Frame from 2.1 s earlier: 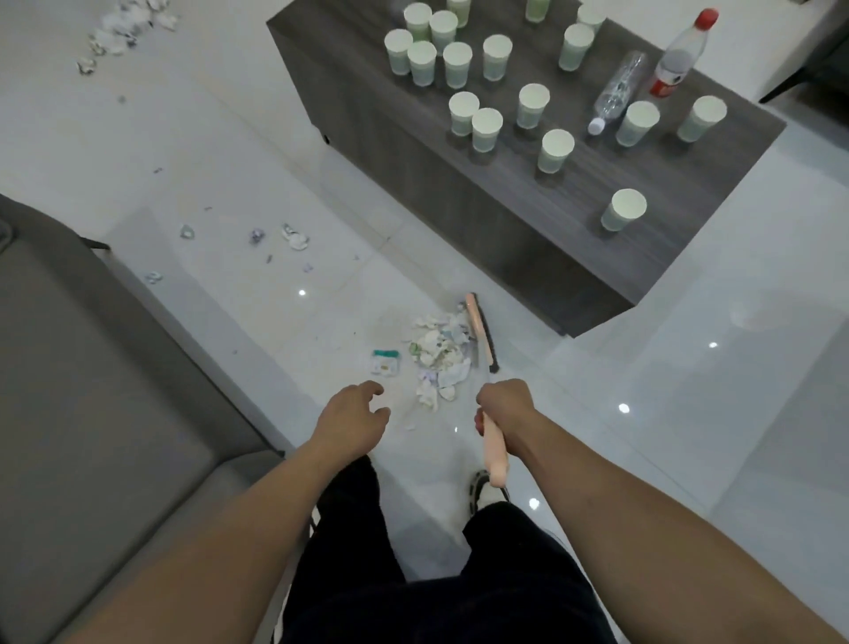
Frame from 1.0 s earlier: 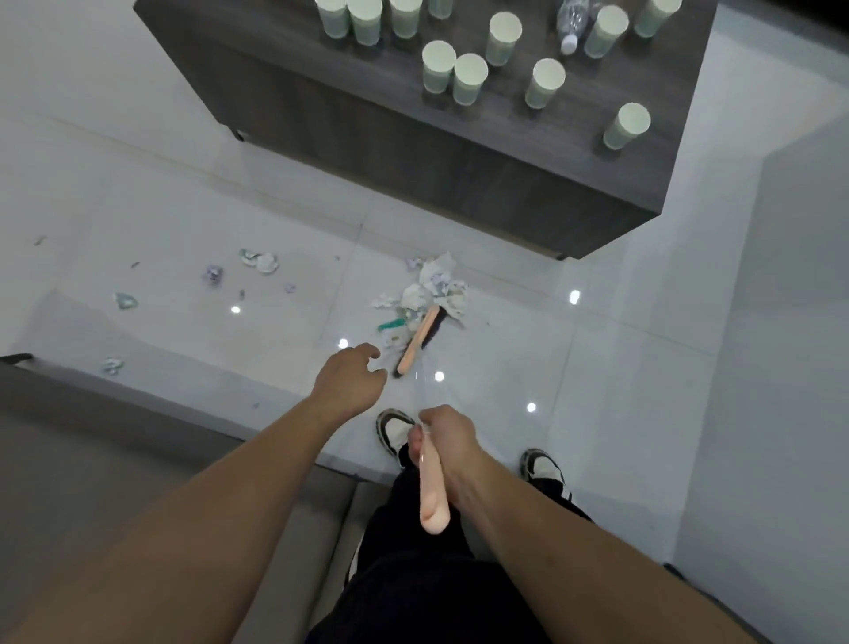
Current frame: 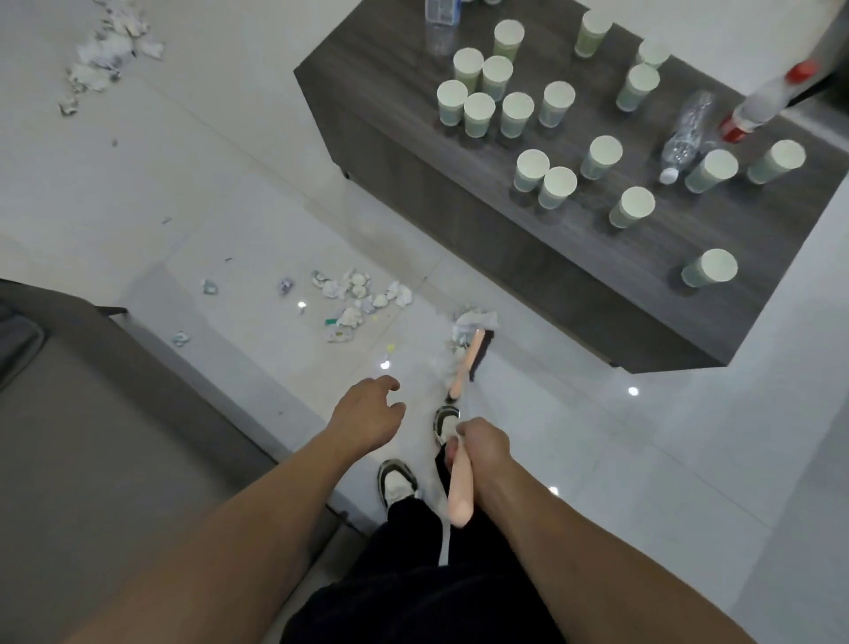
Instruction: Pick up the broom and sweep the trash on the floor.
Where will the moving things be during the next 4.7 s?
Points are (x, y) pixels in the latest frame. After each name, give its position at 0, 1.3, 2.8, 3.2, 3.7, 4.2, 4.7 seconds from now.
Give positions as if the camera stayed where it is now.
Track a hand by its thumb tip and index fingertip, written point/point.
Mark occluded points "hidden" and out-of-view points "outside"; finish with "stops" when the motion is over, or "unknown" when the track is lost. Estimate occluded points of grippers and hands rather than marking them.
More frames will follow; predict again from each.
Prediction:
peach broom with black bristles: (464, 405) (363, 248) (364, 315) (408, 412) (382, 270) (332, 189) (293, 230)
pile of crumpled paper scraps: (471, 328) (334, 285) (334, 285) (334, 285) (334, 285) (298, 248) (268, 245)
clear packet with teal strip: (337, 327) (337, 327) (337, 327) (337, 327) (337, 327) (288, 289) (240, 277)
left hand: (400, 399)/(395, 380) (296, 276)/(295, 266) (365, 397)/(346, 403) (409, 485)/(390, 493) (370, 337)/(356, 347) (334, 265)/(321, 276) (296, 305)/(288, 315)
right hand: (458, 436)/(454, 433) (372, 268)/(370, 267) (398, 307)/(402, 308) (425, 383)/(427, 381) (409, 247)/(410, 242) (357, 176)/(359, 178) (318, 205)/(325, 203)

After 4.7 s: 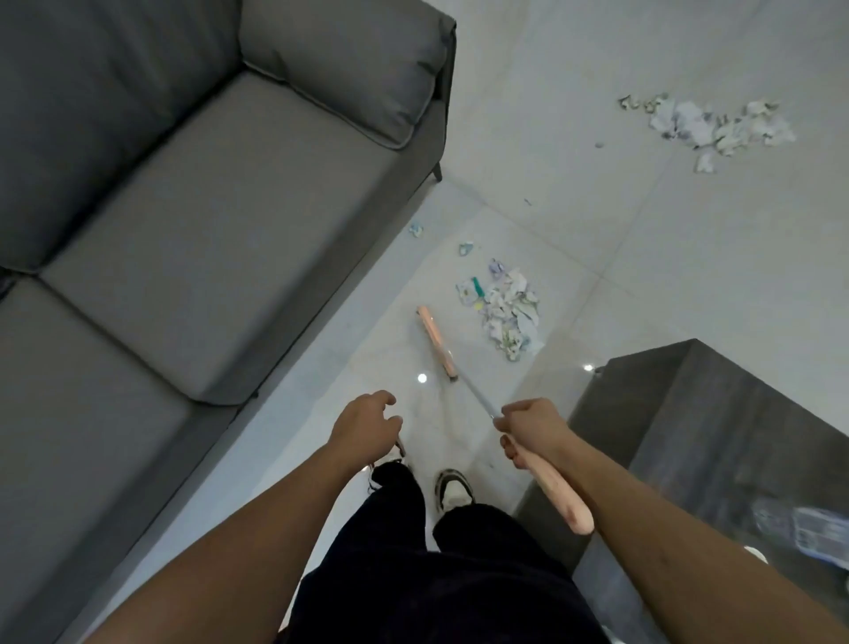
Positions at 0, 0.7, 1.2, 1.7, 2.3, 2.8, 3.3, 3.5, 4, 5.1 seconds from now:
peach broom with black bristles: (479, 396) (401, 359) (552, 308) (581, 241) (474, 164) (564, 151) (646, 105) (671, 81) (696, 33) (685, 49)
pile of crumpled paper scraps: (508, 312) (508, 312) (515, 282) (583, 208) (565, 121) (589, 102) (649, 73) (681, 35) outside (751, 19)
clear packet with teal strip: (472, 289) (472, 289) (475, 273) (515, 205) (510, 182) (510, 182) (561, 141) (591, 110) (653, 29) (612, 112)
left hand: (397, 412)/(392, 396) (324, 374)/(320, 360) (457, 305)/(451, 296) (493, 239)/(486, 234) (433, 165)/(429, 164) (494, 124)/(492, 125) (576, 79)/(570, 81) (587, 58)/(580, 63) (665, 9)/(665, 20) (679, 13)/(679, 28)
right hand: (505, 429)/(515, 424) (429, 378)/(430, 386) (581, 330)/(579, 335) (595, 265)/(594, 268) (489, 179)/(487, 188) (570, 166)/(578, 164) (654, 116)/(656, 121) (674, 94)/(671, 101) (686, 47)/(693, 48) (669, 51)/(670, 47)

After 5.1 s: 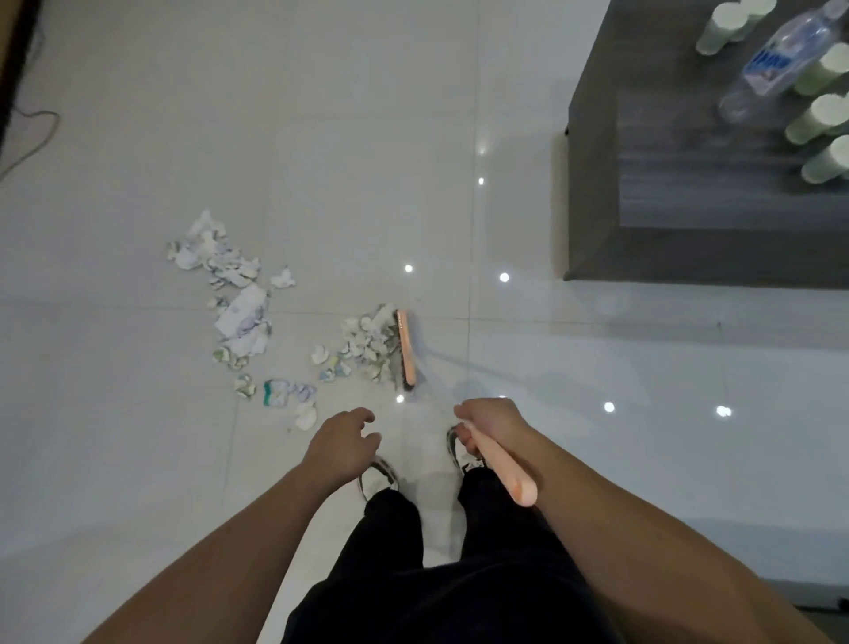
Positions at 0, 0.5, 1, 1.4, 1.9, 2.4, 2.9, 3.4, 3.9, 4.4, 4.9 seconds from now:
peach broom with black bristles: (444, 398) (387, 356) (286, 408) (253, 500) (177, 643) (61, 535) (7, 430) (152, 407) (90, 324) (61, 255) (54, 228)
pile of crumpled paper scraps: (369, 344) (351, 341) (351, 341) (351, 341) (351, 341) (319, 352) (314, 344) (314, 344) (173, 282) (6, 224) (74, 233)
left hand: (376, 429)/(372, 413) (276, 431)/(279, 414) (185, 425)/(196, 409) (146, 502)/(159, 483) (39, 605)/(60, 575) outside outside (38, 374)/(62, 359) (45, 319)/(65, 306) (11, 276)/(32, 270) outside/(16, 249)
right hand: (457, 417)/(461, 420) (386, 380)/(382, 377) (288, 442)/(282, 440) (243, 519)/(250, 511) outside (57, 552)/(50, 557) (11, 454)/outside (145, 426)/(137, 423) (87, 351)/(68, 351) (65, 283)/(51, 279) (64, 247)/(58, 245)

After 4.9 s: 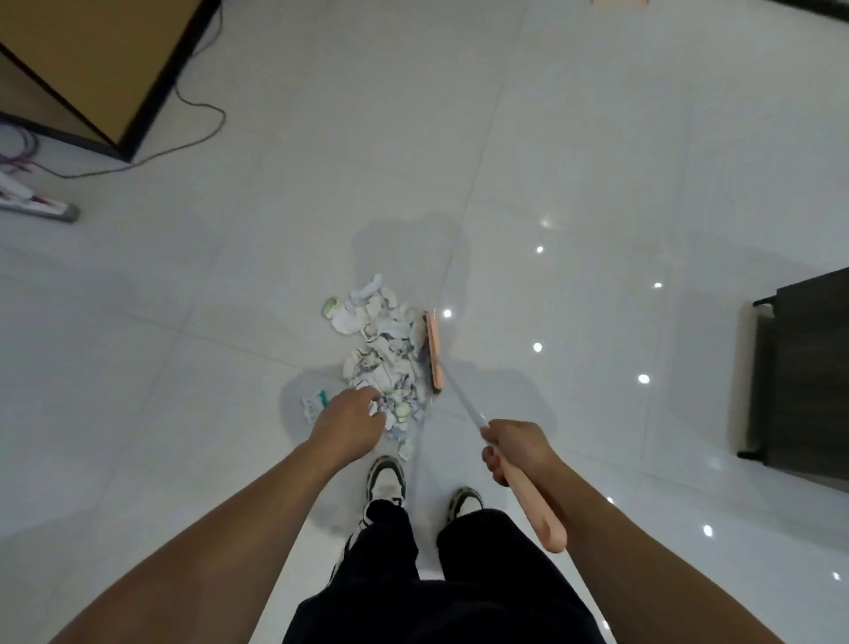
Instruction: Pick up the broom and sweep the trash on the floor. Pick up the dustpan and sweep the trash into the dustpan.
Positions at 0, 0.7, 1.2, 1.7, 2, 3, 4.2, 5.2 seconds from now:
peach broom with black bristles: (470, 406) (436, 305) (492, 346) (608, 295) (702, 183) outside outside outside
pile of crumpled paper scraps: (385, 352) (401, 351) (422, 384) (395, 381) stops
left hand: (382, 408)/(379, 395) (419, 428)/(402, 420) (433, 431)/(415, 419) (546, 313)/(525, 293) (619, 173)/(598, 158) outside outside outside
right hand: (484, 437)/(489, 439) (469, 325)/(457, 320) (537, 368)/(515, 353) (638, 336)/(638, 332) (711, 217)/(719, 219) outside outside outside

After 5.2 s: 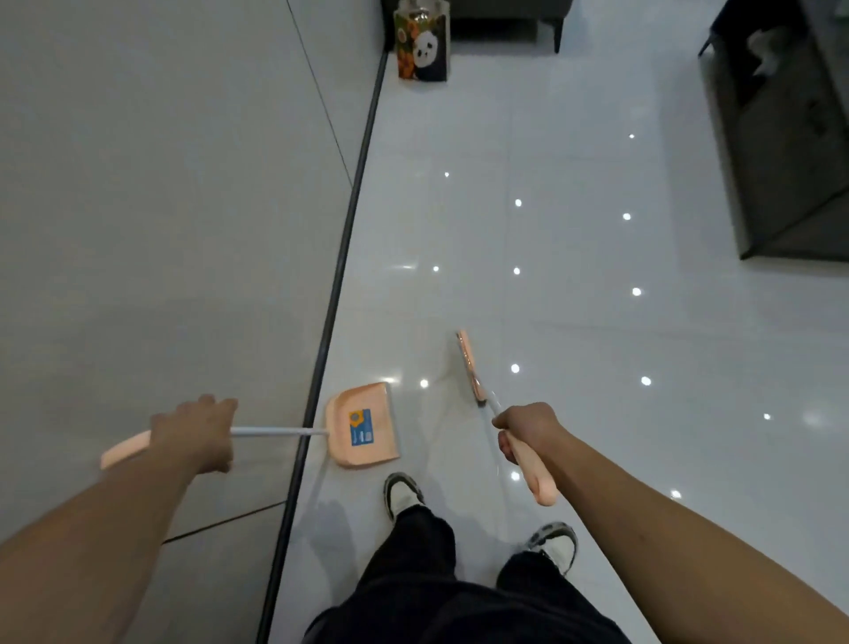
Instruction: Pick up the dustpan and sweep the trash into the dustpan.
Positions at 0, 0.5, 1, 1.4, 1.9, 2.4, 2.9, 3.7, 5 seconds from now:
peach broom with black bristles: (495, 406) (436, 433) (553, 441) outside outside outside outside outside outside
peach long-handled dustpan: (358, 425) (357, 430) (405, 406) (607, 389) (840, 498) outside outside outside outside
left hand: (234, 454)/(231, 412) (214, 437)/(220, 421) (437, 340)/(436, 326) (797, 406)/(799, 379) outside outside outside outside outside
right hand: (501, 428)/(502, 428) (443, 455)/(444, 456) (557, 472)/(558, 475) outside outside outside outside outside outside

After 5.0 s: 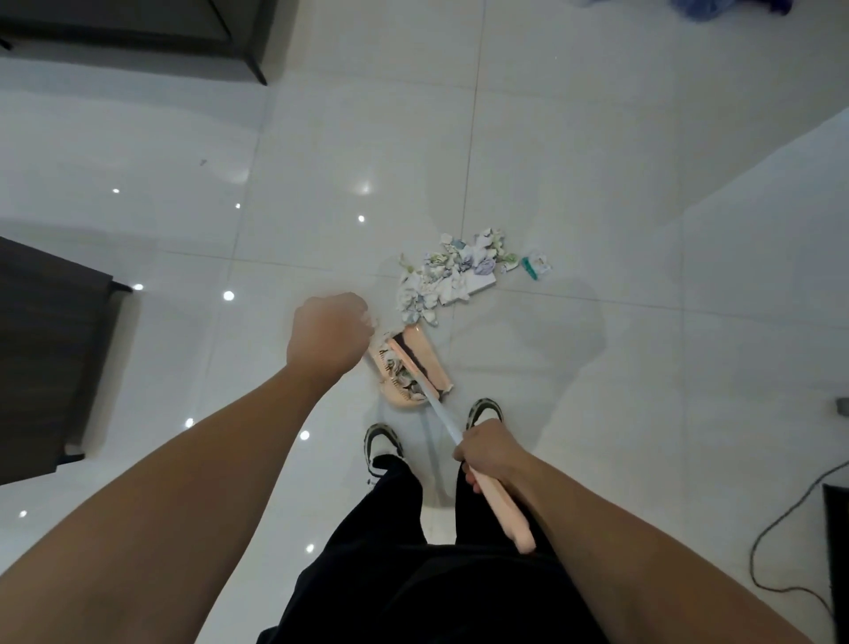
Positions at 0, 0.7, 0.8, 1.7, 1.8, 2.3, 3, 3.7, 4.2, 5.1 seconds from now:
peach broom with black bristles: (446, 418) (385, 365) (366, 358) (351, 346) (366, 338) (473, 298) (540, 233) (474, 270) (414, 299) outside
peach long-handled dustpan: (409, 368) (308, 374) (281, 384) (233, 384) (250, 361) (375, 279) (396, 226) (422, 201) (360, 237) outside
pile of crumpled paper scraps: (444, 285) (433, 279) (433, 279) (433, 279) (433, 279) (446, 266) (450, 257) (420, 267) (395, 280) (546, 475)
left hand: (364, 321)/(362, 309) (226, 327)/(227, 313) (187, 334)/(188, 320) (158, 391)/(154, 383) (180, 369)/(175, 360) (301, 256)/(299, 252) (347, 200)/(346, 195) (384, 164)/(384, 154) (320, 212)/(310, 214) (515, 550)/(489, 546)
right hand: (461, 459)/(460, 458) (407, 384)/(414, 387) (387, 374)/(396, 370) (373, 357)/(379, 361) (392, 351)/(397, 357) (492, 322)/(498, 323) (535, 249)/(538, 257) (494, 299)/(492, 298) (418, 338)/(420, 336) outside

